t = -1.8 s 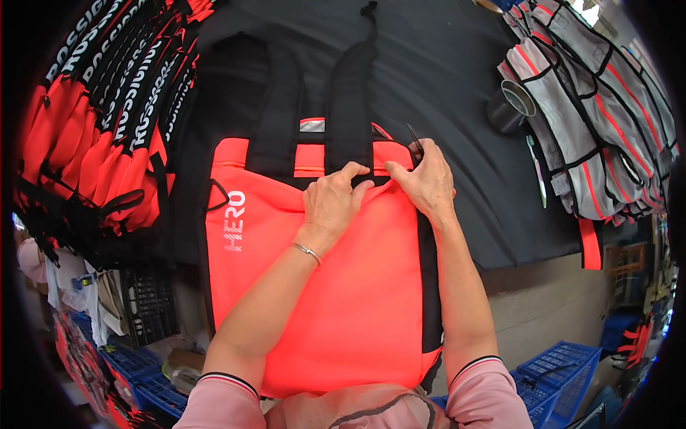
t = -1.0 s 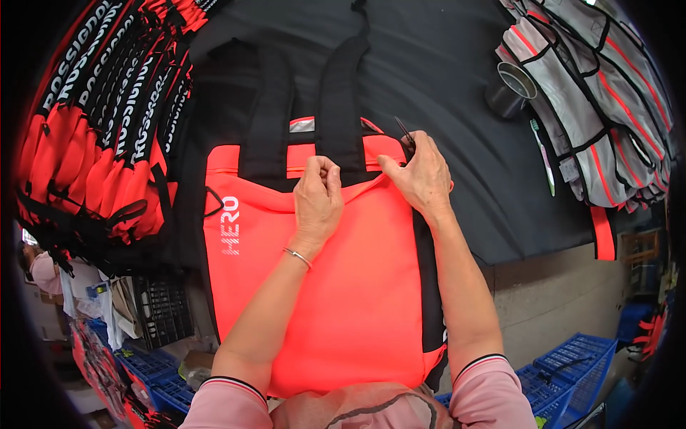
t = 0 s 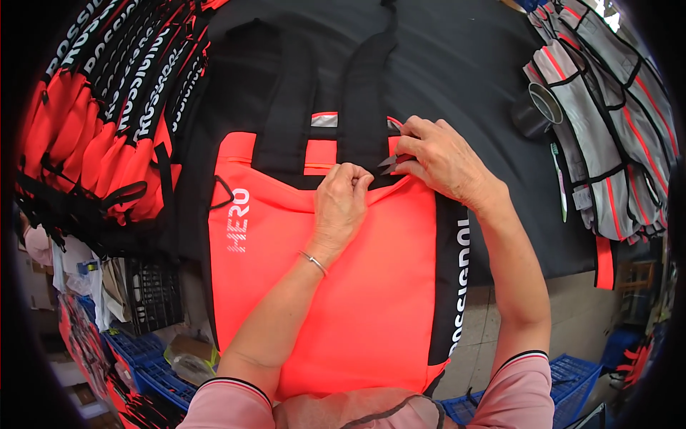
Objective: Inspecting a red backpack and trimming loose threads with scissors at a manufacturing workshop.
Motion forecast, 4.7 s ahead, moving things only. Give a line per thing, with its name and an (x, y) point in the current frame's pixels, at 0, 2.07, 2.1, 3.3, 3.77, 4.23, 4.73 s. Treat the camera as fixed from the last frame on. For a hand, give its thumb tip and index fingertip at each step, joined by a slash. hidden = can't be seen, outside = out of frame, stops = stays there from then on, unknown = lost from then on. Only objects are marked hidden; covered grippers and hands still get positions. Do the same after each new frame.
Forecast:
small black thread snips: (394, 162) (400, 142) (399, 142) (351, 172) (373, 150) (393, 139) (393, 137)
left hand: (365, 176)/(360, 178) (336, 169)/(329, 162) (339, 170)/(331, 163) (332, 167)/(325, 173) (376, 267)/(361, 267) outside (254, 269)/(268, 256)
right hand: (404, 167)/(405, 155) (395, 144)/(402, 134) (395, 144)/(401, 134) (352, 169)/(370, 169) (361, 157)/(379, 148) (369, 140)/(382, 136) (378, 138)/(385, 140)

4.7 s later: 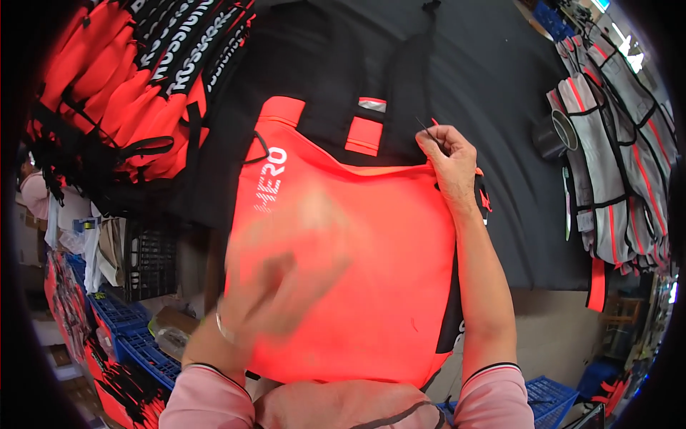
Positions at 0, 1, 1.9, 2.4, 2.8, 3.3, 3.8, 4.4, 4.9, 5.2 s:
red backpack with black straps: (348, 249) (349, 246) (351, 244) (350, 243) (343, 245) (347, 247) (347, 248) (340, 242) (335, 242) (334, 241)
small black thread snips: (432, 136) (380, 133) (362, 151) (366, 137) (374, 142) (367, 180) (369, 178) (362, 131) (338, 126) (342, 123)
left hand: (311, 232)/(328, 221) (335, 153)/(334, 142) (338, 152)/(334, 150) (358, 239)/(349, 239) (290, 164)/(288, 162) (303, 150)/(291, 153) (308, 134)/(289, 142) (312, 137)/(306, 116) (311, 131)/(308, 138) (313, 130)/(311, 137)
right hand: (419, 134)/(424, 137) (370, 132)/(382, 134) (361, 154)/(372, 149) (363, 142)/(381, 140) (356, 161)/(379, 139) (355, 205)/(371, 182) (358, 199)/(374, 178) (356, 134)/(364, 129) (338, 132)/(349, 123) (339, 132)/(352, 124)

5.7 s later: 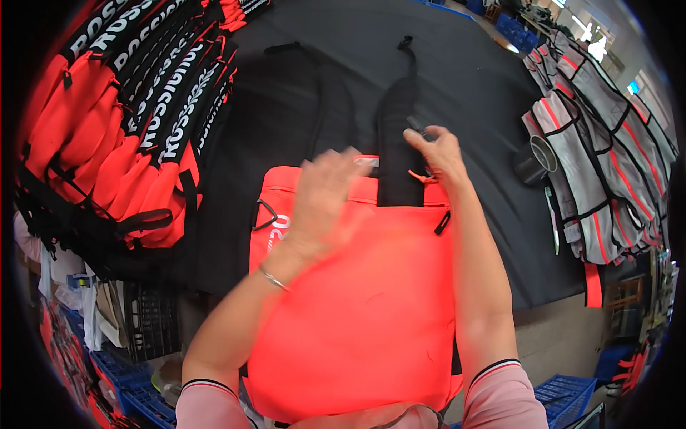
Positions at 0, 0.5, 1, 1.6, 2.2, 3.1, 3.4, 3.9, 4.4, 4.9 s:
red backpack with black straps: (356, 295) (357, 311) (375, 334) (356, 321) (360, 319) (357, 320) (355, 323) stops
small black thread snips: (420, 129) (414, 239) (428, 301) (405, 324) (408, 359) (405, 366) (457, 344) (393, 412) (406, 385) (402, 381)
left hand: (357, 211)/(360, 172) (312, 104)/(342, 122) (406, 333)/(409, 309) (382, 366)/(387, 354) (380, 362)/(386, 351) (375, 373)/(381, 363) (351, 394)/(354, 383) (347, 380)/(340, 380) (353, 395)/(348, 386) (363, 409)/(367, 392)
right hand: (409, 135)/(430, 129) (396, 235)/(399, 213) (410, 305)/(418, 294) (405, 330)/(398, 322) (406, 363)/(414, 357) (404, 365)/(410, 360) (450, 353)/(456, 341) (400, 415)/(392, 408) (389, 392)/(393, 381) (381, 386)/(385, 384)

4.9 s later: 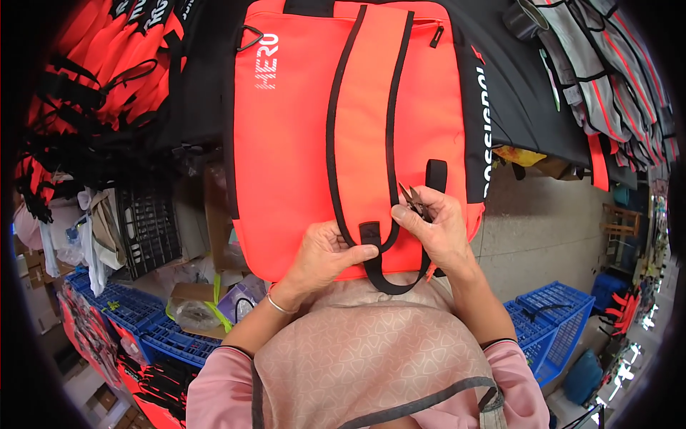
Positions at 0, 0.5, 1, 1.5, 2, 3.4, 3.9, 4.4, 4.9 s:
red backpack with black straps: (353, 127) (347, 128) (344, 130) stops
small black thread snips: (416, 204) (415, 225) (399, 234) (395, 232) (412, 219) (420, 232) (420, 239) (437, 234) (400, 226)
left hand: (373, 248)/(376, 226) (355, 232)/(372, 231) (356, 235)/(379, 231) (357, 236)/(379, 233) (355, 233)/(376, 229) (375, 252)/(379, 224) (376, 249)/(379, 231) (371, 238)/(377, 230) (376, 240)/(379, 229)
right hand: (392, 210)/(397, 211) (404, 241)/(420, 215) (401, 245)/(409, 223) (396, 242)/(405, 222) (400, 236)/(408, 214) (398, 234)/(404, 232) (400, 241)/(404, 238) (411, 245)/(423, 227) (408, 236)/(412, 211)

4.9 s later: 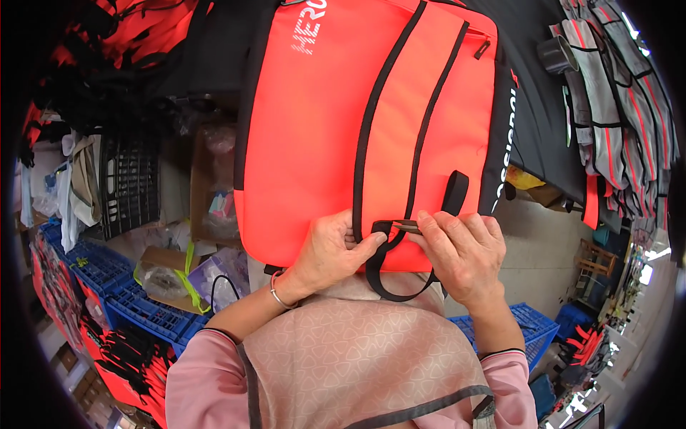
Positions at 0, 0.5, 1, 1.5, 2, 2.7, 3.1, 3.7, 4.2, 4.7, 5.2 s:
small black thread snips: (413, 226) (407, 223) (400, 219) (397, 217) (399, 215) (389, 244) (414, 235) (409, 254) (411, 169) (409, 190) (412, 240)
left hand: (382, 236)/(386, 224) (379, 233)/(385, 222) (366, 209)/(380, 219) (368, 214)/(380, 219) (369, 217)/(375, 225) (366, 210)/(375, 220) (366, 207)/(373, 221) (350, 196)/(361, 215) (375, 253)/(374, 220) (357, 229)/(361, 235) (363, 221)/(366, 224)
right hand: (417, 237)/(429, 214) (417, 234)/(424, 212) (411, 230)/(417, 207) (407, 228)/(410, 207) (410, 226)/(413, 209) (397, 241)/(393, 221) (406, 239)/(398, 223) (418, 253)/(404, 243) (387, 167)/(412, 144) (392, 197)/(404, 177) (409, 252)/(427, 230)

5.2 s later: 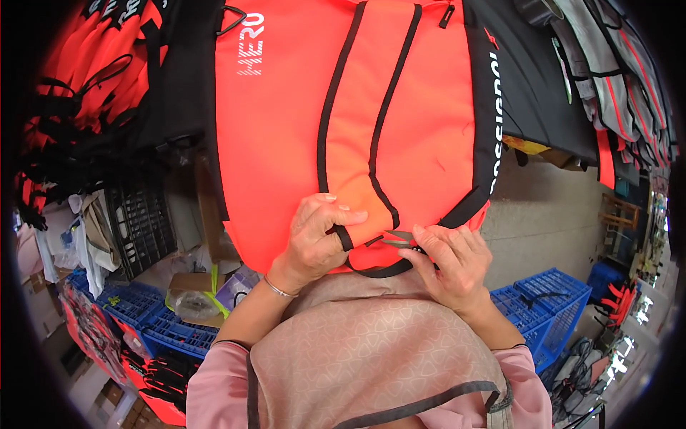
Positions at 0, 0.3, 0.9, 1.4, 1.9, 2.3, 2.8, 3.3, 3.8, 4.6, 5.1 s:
small black thread snips: (405, 240) (401, 238) (399, 234) (397, 231) (432, 196) (404, 214) (423, 210) (386, 228) (379, 217) (382, 211) (433, 194)
left hand: (355, 226)/(357, 229) (363, 226)/(364, 225) (357, 225)/(356, 229) (363, 229)/(363, 224) (375, 231)/(380, 210) (378, 228)/(380, 205) (379, 229)/(381, 208) (368, 193)/(382, 188) (365, 189)/(380, 188) unknown
right hand: (406, 252)/(419, 228) (405, 250)/(416, 227) (405, 247)/(415, 225) (405, 241)/(415, 221) (415, 207)/(426, 189) (404, 227)/(420, 210) (410, 215)/(414, 212) (396, 226)/(386, 200) (402, 204)/(394, 194) (407, 203)/(398, 192) (410, 209)/(412, 202)

